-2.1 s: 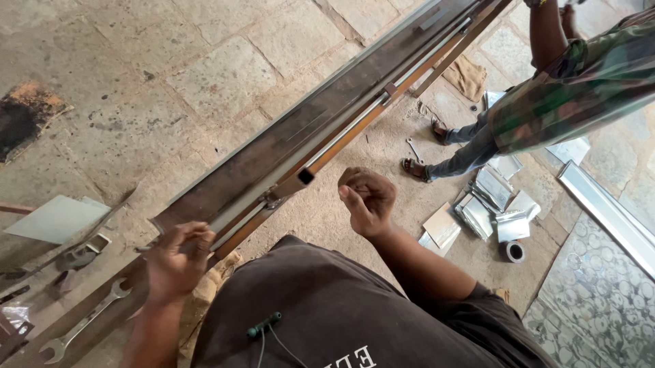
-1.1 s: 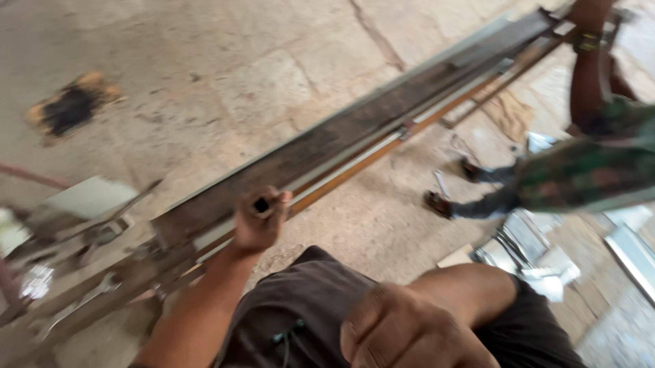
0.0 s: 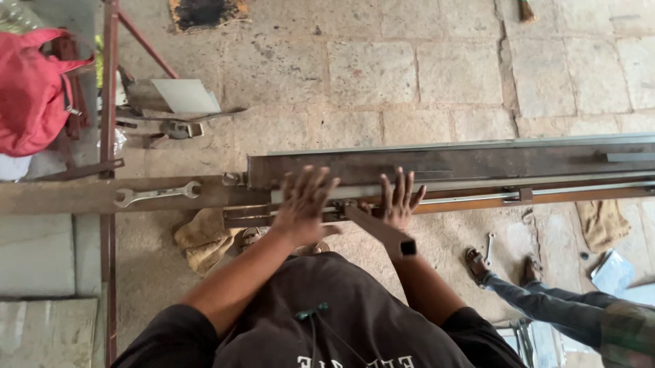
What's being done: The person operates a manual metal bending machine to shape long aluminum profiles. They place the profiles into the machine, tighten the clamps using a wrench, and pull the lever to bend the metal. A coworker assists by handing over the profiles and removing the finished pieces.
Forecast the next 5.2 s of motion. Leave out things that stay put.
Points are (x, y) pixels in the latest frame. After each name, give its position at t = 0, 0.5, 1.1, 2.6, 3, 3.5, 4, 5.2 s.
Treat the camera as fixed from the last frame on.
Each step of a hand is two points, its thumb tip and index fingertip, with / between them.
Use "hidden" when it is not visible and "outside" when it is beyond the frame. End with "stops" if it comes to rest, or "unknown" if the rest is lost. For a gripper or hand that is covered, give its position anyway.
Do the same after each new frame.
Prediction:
silver open-ended wrench: (158, 193) (158, 193) (158, 193) (158, 193) (158, 193) (158, 193) (147, 189) (190, 174)
long aluminum sheet profile: (491, 169) (479, 167) (476, 175) (441, 165) stops
left hand: (337, 229)/(335, 179) (320, 224)/(327, 171) (320, 231)/(329, 175) (309, 227)/(318, 172) (310, 219)/(321, 166) (310, 217)/(314, 182) (165, 188)/(165, 177) (197, 165)/(200, 164)
right hand: (355, 204)/(386, 175) (355, 200)/(377, 174) (388, 199)/(403, 174) (380, 195)/(403, 174) (381, 191)/(406, 171) (377, 194)/(404, 170) (377, 195)/(399, 171) (373, 189)/(394, 165)

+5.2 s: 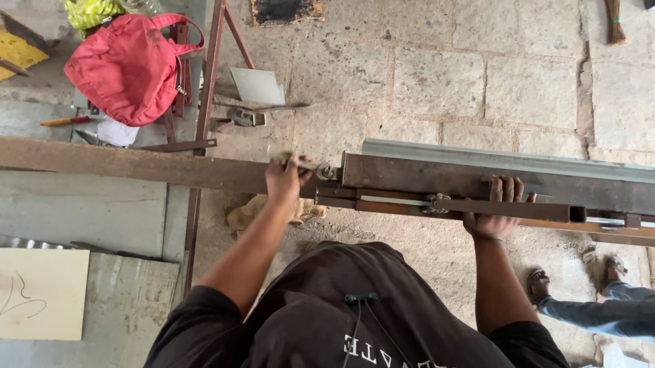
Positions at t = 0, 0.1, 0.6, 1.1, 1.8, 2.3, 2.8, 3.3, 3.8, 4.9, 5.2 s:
silver open-ended wrench: (302, 164) (313, 148) (281, 158) (312, 151) (293, 187) (301, 193) (350, 137) (289, 184) (299, 162) (309, 183) (307, 150)
steel clamp nut: (325, 172) (326, 173) (325, 175) (327, 177) (331, 180) (331, 183) (332, 178) (328, 183) (333, 172) (338, 167) (338, 158)
left hand: (296, 156)/(297, 155) (316, 143)/(316, 142) (276, 154)/(275, 156) (319, 144)/(317, 144) (287, 182)/(292, 185) (298, 188)/(303, 197) (360, 139)/(348, 136) (281, 183)/(285, 188) (297, 158)/(298, 163) (308, 189)/(316, 193) (305, 146)/(308, 157)
right hand: (470, 198)/(496, 176) (470, 200)/(496, 177) (468, 197)/(494, 176) (471, 202)/(497, 179) (476, 205)/(502, 184) (475, 203)/(501, 181) (475, 200)/(505, 180) (472, 201)/(501, 178) (477, 199)/(505, 178) (485, 202)/(514, 181) (485, 199)/(516, 180)

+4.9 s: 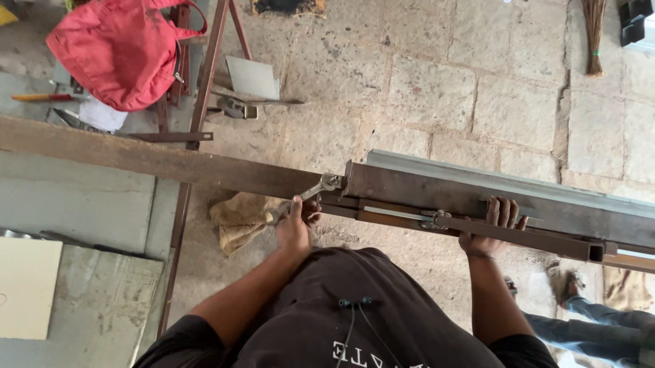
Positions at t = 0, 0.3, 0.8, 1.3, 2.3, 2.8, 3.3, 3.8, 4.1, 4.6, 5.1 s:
silver open-ended wrench: (304, 197) (302, 164) (318, 144) (242, 168) (323, 126) stops
rusty orange bending bar with lever handles: (610, 254) (610, 254) (610, 254) (610, 254) (610, 254) (581, 199) (523, 171) (504, 155) (537, 157) (592, 190) (566, 162)
left hand: (298, 199)/(305, 203) (295, 156)/(298, 167) (322, 131)/(318, 141) (260, 172)/(264, 163) (466, 243)/(470, 206) (453, 140)/(432, 152) (417, 125)/(404, 135) (417, 142)/(412, 138) (452, 156)/(451, 152) (457, 287)/(452, 284) (413, 265)/(407, 264)
right hand: (467, 215)/(494, 197) (467, 213)/(495, 196) (467, 211)/(491, 193) (467, 208)/(489, 191) (444, 206)/(468, 183) (418, 169)/(442, 147) (425, 61)/(424, 58) (373, 125)/(402, 123) (425, 150)/(440, 140) (437, 298)/(467, 280) (399, 274)/(420, 259)

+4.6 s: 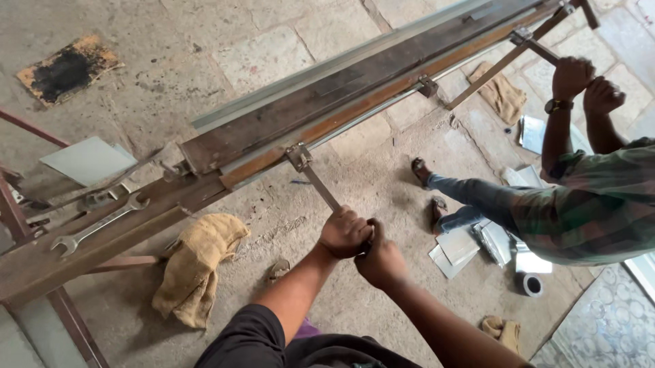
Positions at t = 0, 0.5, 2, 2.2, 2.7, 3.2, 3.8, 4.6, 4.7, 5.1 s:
rusty orange bending bar with lever handles: (426, 82) (403, 64) (401, 42) (272, 93) (260, 119) (281, 142) (229, 182) (26, 234) (25, 231) outside
left hand: (369, 227)/(365, 227) (337, 224)/(333, 225) (328, 199)/(334, 192) (182, 292)/(187, 296) (155, 284)/(112, 276) (297, 161)/(293, 164) (232, 191)/(241, 200) (30, 249)/(50, 254) (28, 241)/(47, 254) outside
right hand: (360, 245)/(375, 215) (331, 238)/(342, 214) (313, 244)/(315, 223) (194, 358)/(190, 333) (333, 247)/(330, 242) (354, 194)/(356, 181) (402, 189)/(409, 188) (290, 254)/(294, 244) (292, 254)/(293, 244) (231, 293)/(240, 282)

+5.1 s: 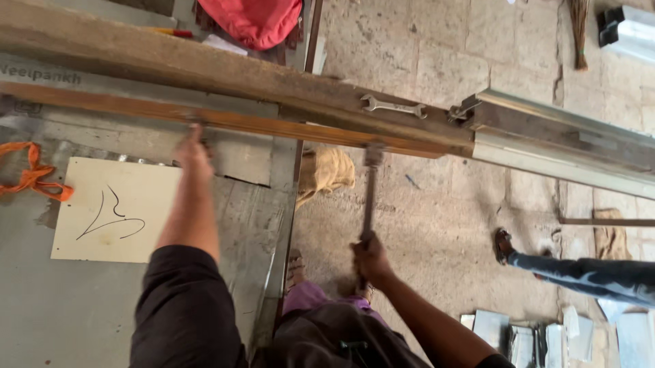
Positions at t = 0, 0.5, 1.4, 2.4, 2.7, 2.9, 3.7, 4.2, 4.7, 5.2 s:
silver open-ended wrench: (394, 107) (394, 107) (366, 122) (389, 137) (419, 124) (417, 125) (444, 140) (458, 125) (407, 150) (460, 139)
rusty orange bending bar with lever handles: (194, 116) (126, 129) (121, 185) stops
steel clamp nut: (456, 113) (456, 113) (456, 113) (408, 133) (429, 122) (425, 118) (397, 136) (405, 143) (403, 142) (401, 137)
left hand: (197, 123)/(201, 135) (175, 151)/(154, 145) (336, 148)/(331, 115) (357, 132)/(354, 129) (333, 127)/(348, 126) (312, 141)/(336, 123) (458, 211)/(442, 166) (483, 156)/(479, 144) (285, 152)/(300, 155) (434, 171)/(444, 153)
right hand: (352, 245)/(360, 241) (325, 181)/(317, 188) (426, 200)/(413, 194) (447, 196)/(436, 191) (415, 174)/(406, 153) (343, 153)/(338, 124) (455, 176)/(429, 163) (478, 93)/(473, 103) (344, 193)/(328, 178) (447, 171)/(448, 169)

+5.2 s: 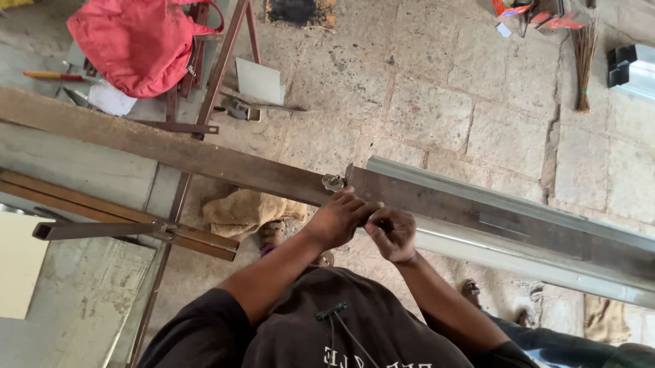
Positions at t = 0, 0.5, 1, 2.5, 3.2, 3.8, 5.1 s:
silver open-ended wrench: (350, 199) (226, 172) (261, 161) stops
steel clamp nut: (332, 182) (315, 170) (316, 172) (325, 164) (332, 166) (327, 168) (343, 191)
left hand: (365, 222)/(379, 205) (244, 177)/(256, 161) (312, 178)/(312, 158) (314, 162)/(310, 147) (322, 156)/(319, 148) (322, 147)/(322, 140) (328, 175)/(331, 178)
right hand: (368, 226)/(370, 224) (407, 220)/(407, 218) (389, 218)/(388, 217) (409, 226)/(407, 224) (408, 222)/(408, 221) (411, 223)/(410, 222) (348, 201)/(363, 168)

